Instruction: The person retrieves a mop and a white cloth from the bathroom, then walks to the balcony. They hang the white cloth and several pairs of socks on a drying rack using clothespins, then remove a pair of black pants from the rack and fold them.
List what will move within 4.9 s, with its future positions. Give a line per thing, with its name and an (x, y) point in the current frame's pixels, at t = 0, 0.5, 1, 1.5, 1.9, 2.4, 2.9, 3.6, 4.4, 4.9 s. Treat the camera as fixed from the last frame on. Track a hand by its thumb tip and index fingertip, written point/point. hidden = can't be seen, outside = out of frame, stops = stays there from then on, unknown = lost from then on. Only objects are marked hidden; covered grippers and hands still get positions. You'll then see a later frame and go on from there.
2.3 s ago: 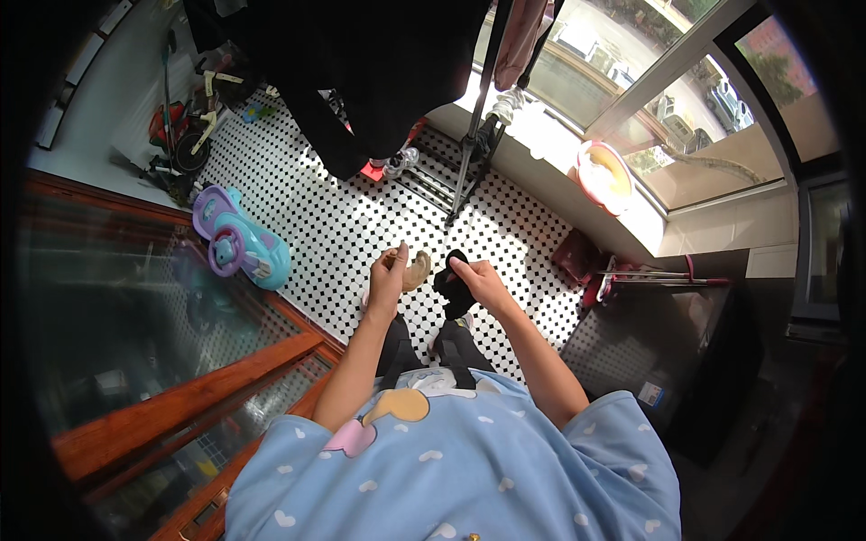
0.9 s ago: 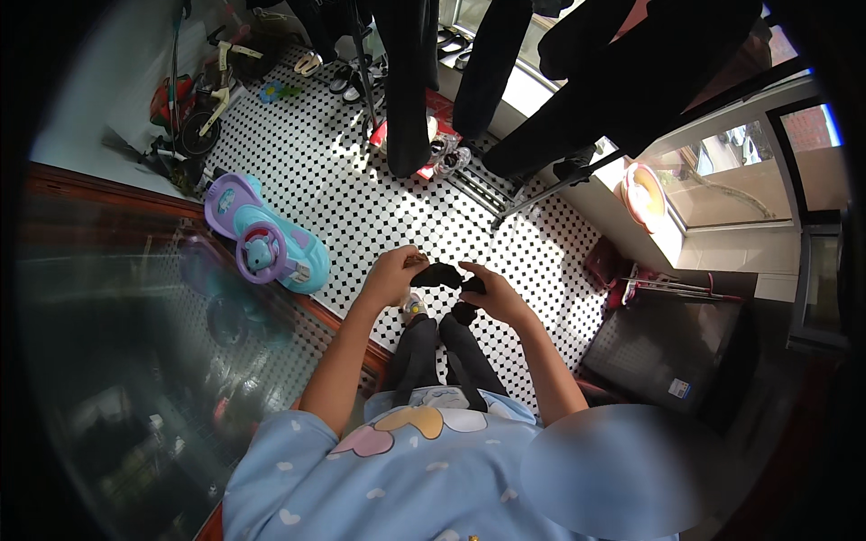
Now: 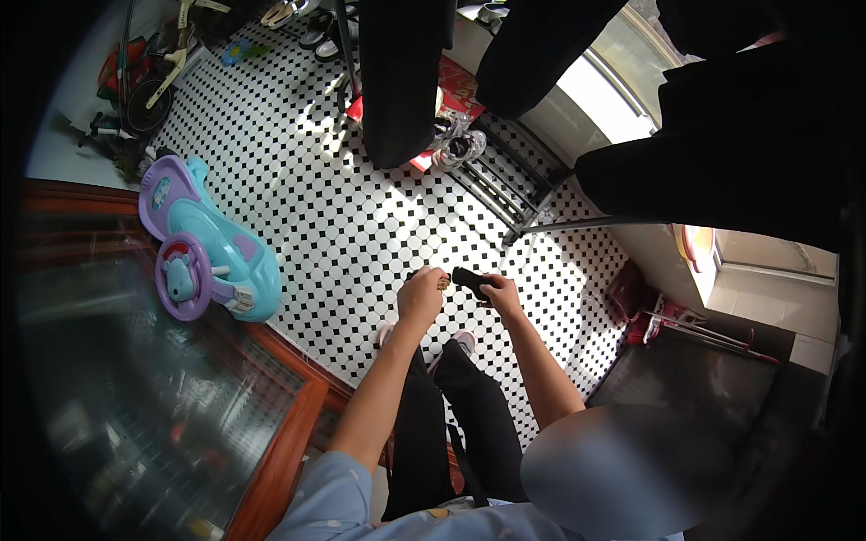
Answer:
black sock: (472, 283) (507, 224) (487, 219) (487, 219) (487, 219) (487, 219) (482, 220) (491, 221) stops
black sock: (449, 243) (451, 211) (473, 235) (474, 203) stops
beige sock: (442, 281) (462, 227) (472, 256) (453, 242) (456, 233) (521, 216) stops
left hand: (434, 285)/(443, 278) (451, 229)/(461, 222) (463, 254)/(471, 246) (452, 231)/(453, 237) (440, 219)/(428, 218) (447, 248)/(444, 245) (443, 267)/(444, 262) (413, 291)/(408, 282) (410, 360)/(405, 342) (599, 442)/(583, 361)
right hand: (482, 287)/(480, 279) (506, 230)/(509, 220) (477, 235)/(476, 233) (461, 248)/(460, 237) (472, 239)/(466, 239) (497, 245)/(503, 251) (486, 232)/(485, 222) (435, 311)/(433, 288) (461, 420)/(433, 380) (600, 382)/(544, 330)

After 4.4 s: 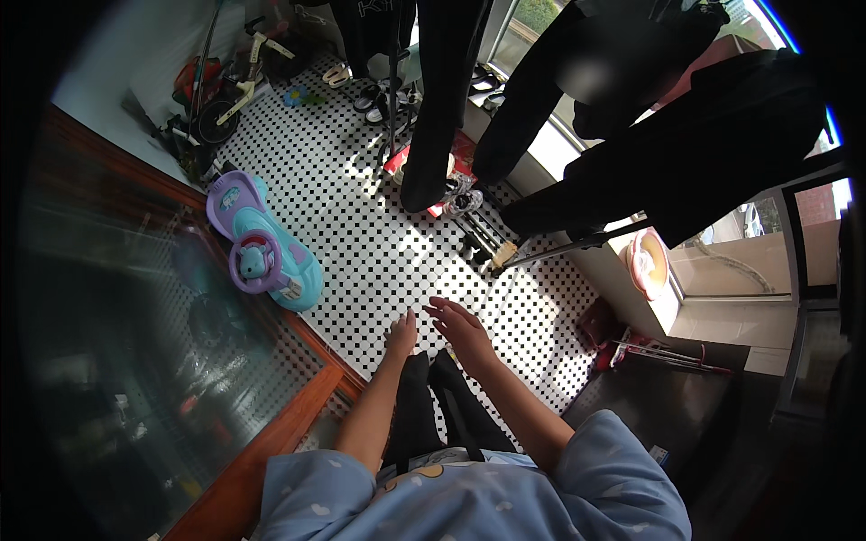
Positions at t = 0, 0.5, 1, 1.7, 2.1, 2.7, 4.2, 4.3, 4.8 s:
black shorts: (724, 149) (724, 149) (724, 149) (695, 126) (709, 152) (674, 152) (377, 179) (376, 164) (395, 190)
yellow plastic hanger: hidden hidden hidden (771, 45) (760, 60) hidden (810, 149) stops
left hand: (420, 313)/(417, 308) (497, 305)/(495, 283) (791, 149)/(790, 106) (807, 118)/(797, 89) (741, 126)/(745, 109) (737, 52)/(733, 47) (403, 48)/(442, 22) (359, 45)/outside (336, 134)/(332, 133)
right hand: (444, 311)/(433, 300) (501, 289)/(482, 276) (775, 216)/(783, 185) unknown

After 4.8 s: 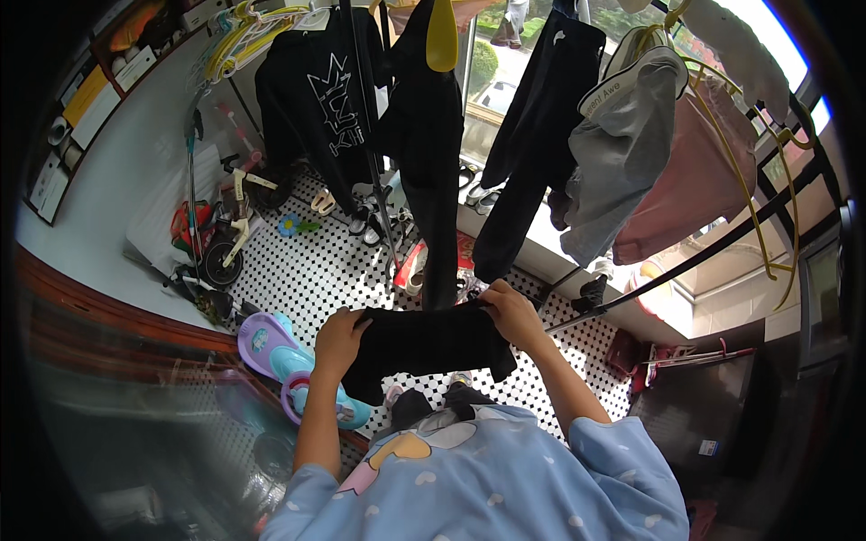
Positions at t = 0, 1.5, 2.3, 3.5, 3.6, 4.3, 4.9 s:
black shorts: (426, 345) (428, 337) (444, 331) (407, 445) (409, 447) (398, 421) (384, 415)
left hand: (368, 323)/(362, 318) (423, 289)/(413, 283) (430, 283)/(459, 262) (389, 352)/(420, 323) (408, 390)/(434, 387) (394, 398)/(422, 408) (382, 395)/(386, 395)
right hand: (488, 306)/(483, 298) (472, 303)/(492, 308) (474, 363)/(511, 298) (437, 432)/(409, 430) (450, 427)/(422, 425) (408, 447)/(409, 402) (403, 449)/(402, 407)

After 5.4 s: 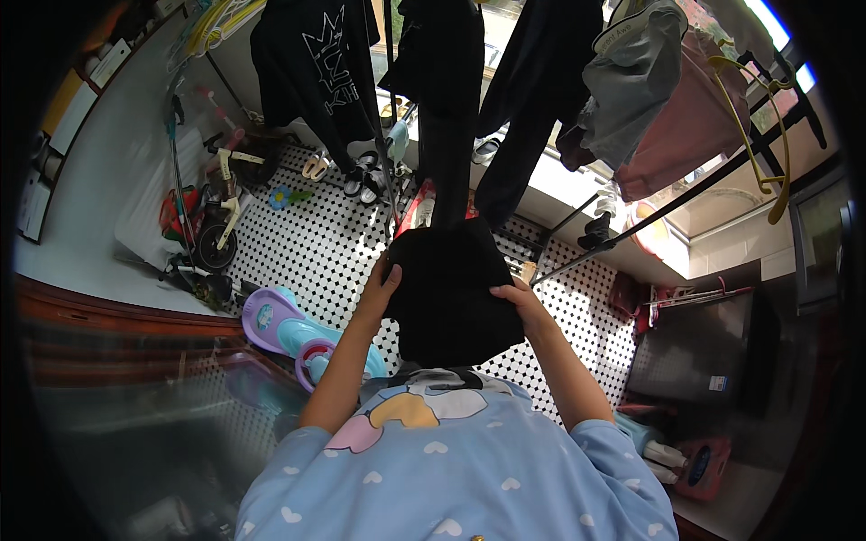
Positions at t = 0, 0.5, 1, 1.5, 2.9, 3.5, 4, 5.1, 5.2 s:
black shorts: (451, 293) (431, 280) (427, 267) (448, 289) (321, 369) stops
left hand: (401, 264)/(399, 254) (387, 259)/(408, 258) (407, 283)/(416, 270) (411, 300)/(417, 293) (335, 392)/(332, 395) (344, 351)/(328, 352) (372, 253)/(363, 228) (587, 40)/(589, 30) (619, 31)/(618, 21)
right hand: (494, 290)/(484, 283) (519, 272)/(474, 274) (467, 272)/(452, 270) (483, 287)/(478, 269) (342, 352)/(341, 341) (367, 341)/(364, 340) (383, 239)/(376, 227) (700, 91)/(708, 64) (697, 34)/(698, 24)

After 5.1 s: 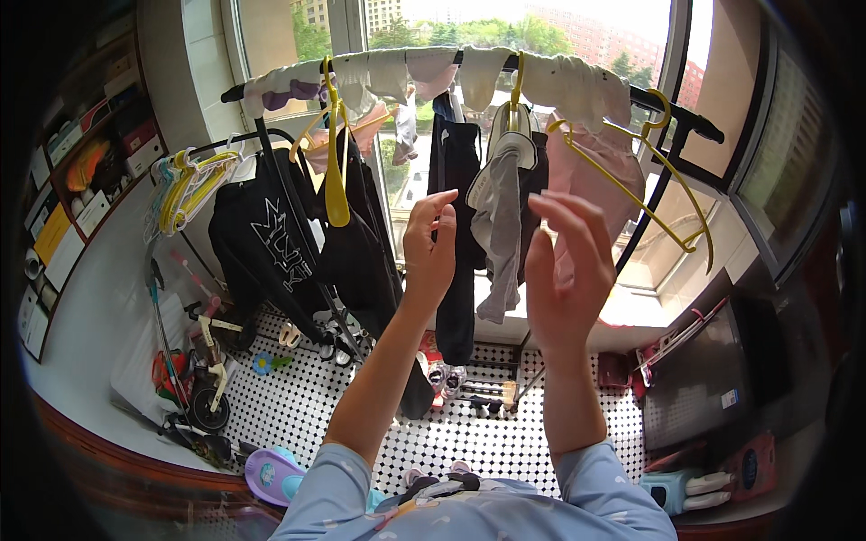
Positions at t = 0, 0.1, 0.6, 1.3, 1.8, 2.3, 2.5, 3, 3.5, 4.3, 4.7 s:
grey boxer briefs: (501, 216) (501, 216) (514, 218) (483, 228) (497, 250) (474, 376) (451, 393) (430, 405) (405, 401) (420, 343) (397, 378)
yellow plastic hanger: (514, 115) (514, 115) (518, 113) (508, 168) (522, 165) (518, 175) (494, 182) stops
left hand: (451, 210)/(454, 196) (473, 190)/(475, 175) (522, 179)/(503, 163) (508, 255)/(483, 252) (497, 248)/(495, 237) (488, 294)/(489, 282) (469, 336)/(477, 322) (399, 384)/(373, 369) (307, 378)/(280, 372) (418, 363)/(396, 358) (365, 352)/(361, 334)
right hand: (536, 231)/(533, 203) (535, 157)/(539, 140) (513, 124)/(526, 141) (501, 126)/(522, 131) (510, 108)/(521, 133) (525, 112)/(533, 152) (531, 233)/(522, 253) (475, 409)/(466, 395) (517, 407)/(519, 395) (413, 356)/(406, 351) (429, 387)/(422, 365)

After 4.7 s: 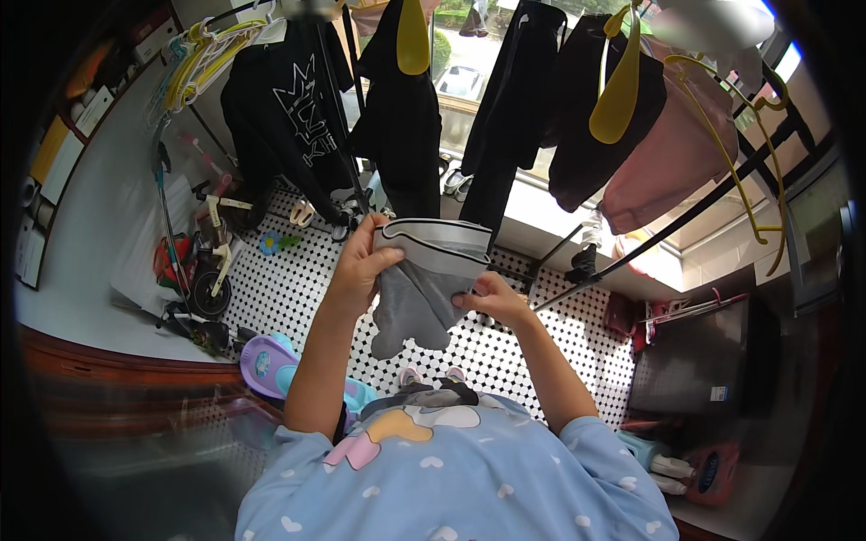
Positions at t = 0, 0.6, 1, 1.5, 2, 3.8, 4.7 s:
grey boxer briefs: (424, 280) (368, 294) (360, 378) (353, 340) (306, 357) (345, 424) (297, 414)
left hand: (396, 247)/(393, 224) (371, 300)/(386, 291) (274, 378)/(296, 371) (336, 284)/(335, 279) (268, 308)/(266, 304) (373, 442)/(367, 431) (348, 434)/(334, 426)
right hand: (460, 296)/(453, 269) (417, 294)/(412, 258) (451, 281)/(437, 291) (343, 288)/(340, 240) (359, 292)/(344, 285) (382, 412)/(368, 410) (341, 405)/(327, 407)

